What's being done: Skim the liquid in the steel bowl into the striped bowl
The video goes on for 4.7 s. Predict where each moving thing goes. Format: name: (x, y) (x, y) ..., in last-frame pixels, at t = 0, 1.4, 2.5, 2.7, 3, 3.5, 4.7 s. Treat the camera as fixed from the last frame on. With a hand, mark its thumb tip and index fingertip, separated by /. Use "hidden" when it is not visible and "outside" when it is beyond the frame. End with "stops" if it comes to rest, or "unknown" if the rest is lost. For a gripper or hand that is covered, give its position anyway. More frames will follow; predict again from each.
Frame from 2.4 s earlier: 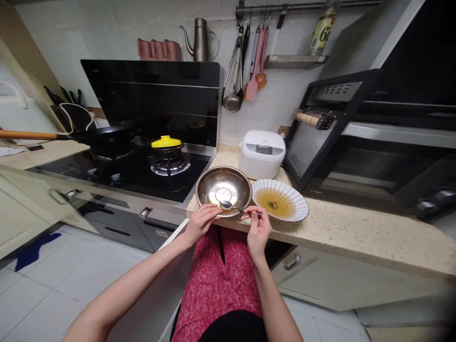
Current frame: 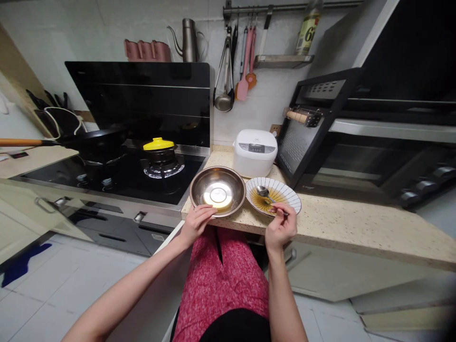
metal spoon: (271, 199) (230, 208) (240, 198) (248, 193) (263, 192) (270, 199) (231, 208)
right hand: (282, 210)/(275, 207) (244, 207)/(239, 209) (261, 200)/(256, 202) (270, 195)/(264, 198) (288, 195)/(282, 197) (287, 206)/(280, 206) (246, 208)/(241, 210)

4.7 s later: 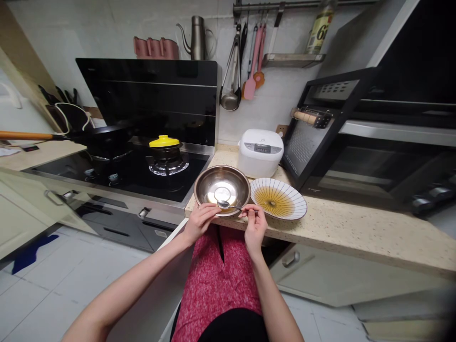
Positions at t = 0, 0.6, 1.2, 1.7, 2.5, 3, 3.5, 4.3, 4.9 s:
metal spoon: (235, 207) (234, 208) (242, 201) (266, 193) (275, 200) (262, 201) (234, 208) (235, 207) (245, 198)
right hand: (251, 208)/(246, 210) (248, 207)/(243, 209) (263, 203)/(258, 204) (291, 199)/(286, 200) (274, 210)/(267, 208) (287, 210)/(281, 211) (249, 207)/(244, 209) (251, 206)/(247, 207) (267, 200)/(262, 202)

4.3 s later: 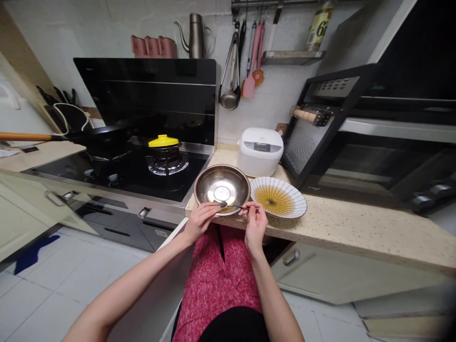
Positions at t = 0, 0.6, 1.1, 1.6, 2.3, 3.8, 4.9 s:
metal spoon: (234, 206) (245, 197) (264, 193) (278, 199) (266, 198) (240, 202) (276, 196)
right hand: (251, 205)/(247, 206) (267, 199)/(262, 201) (290, 197)/(286, 199) (293, 207)/(286, 206) (286, 213)/(278, 210) (259, 206)/(254, 208) (298, 202)/(292, 204)

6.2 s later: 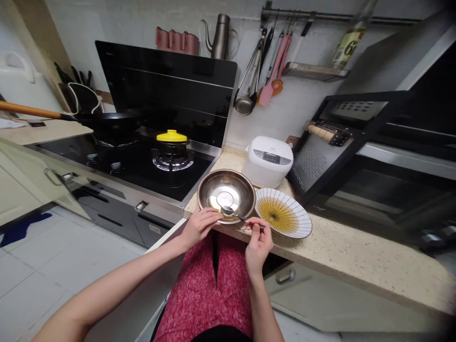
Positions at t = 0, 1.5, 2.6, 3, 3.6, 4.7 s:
metal spoon: (239, 218) (254, 210) (279, 217) (278, 217) (235, 217) (245, 212)
right hand: (257, 222)/(250, 223) (277, 218)/(272, 218) (281, 230)/(274, 225) (298, 236)/(291, 233) (251, 220)/(246, 221) (267, 219)/(261, 219)

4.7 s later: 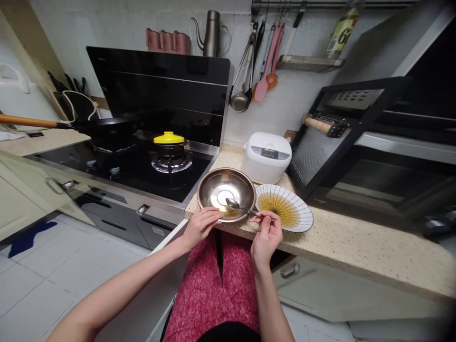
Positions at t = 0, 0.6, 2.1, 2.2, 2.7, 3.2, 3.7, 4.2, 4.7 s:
metal spoon: (245, 209) (275, 203) (279, 213) (273, 211) (242, 213) (236, 215) (236, 213) (248, 209) (267, 205)
right hand: (267, 215)/(262, 216) (304, 212)/(298, 213) (303, 228)/(296, 226) (296, 227)/(289, 226) (254, 220)/(247, 221) (250, 215)/(244, 217) (255, 215)/(250, 216) (269, 215)/(264, 215) (292, 213)/(286, 214)

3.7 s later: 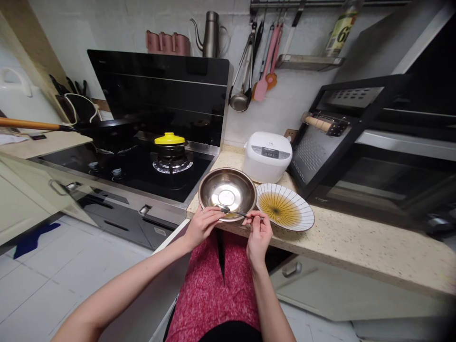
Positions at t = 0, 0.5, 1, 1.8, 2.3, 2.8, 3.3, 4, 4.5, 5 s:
metal spoon: (237, 213) (249, 208) (268, 204) (284, 212) (278, 210) (254, 213) (237, 215) (237, 214) (248, 208) (269, 205)
right hand: (256, 214)/(251, 215) (270, 214)/(265, 215) (293, 212)/(286, 213) (299, 224)/(293, 221) (280, 224)/(273, 220) (275, 220)/(268, 220) (251, 217)/(245, 219) (255, 216)/(249, 217) (269, 215)/(264, 216) (294, 215)/(288, 215)

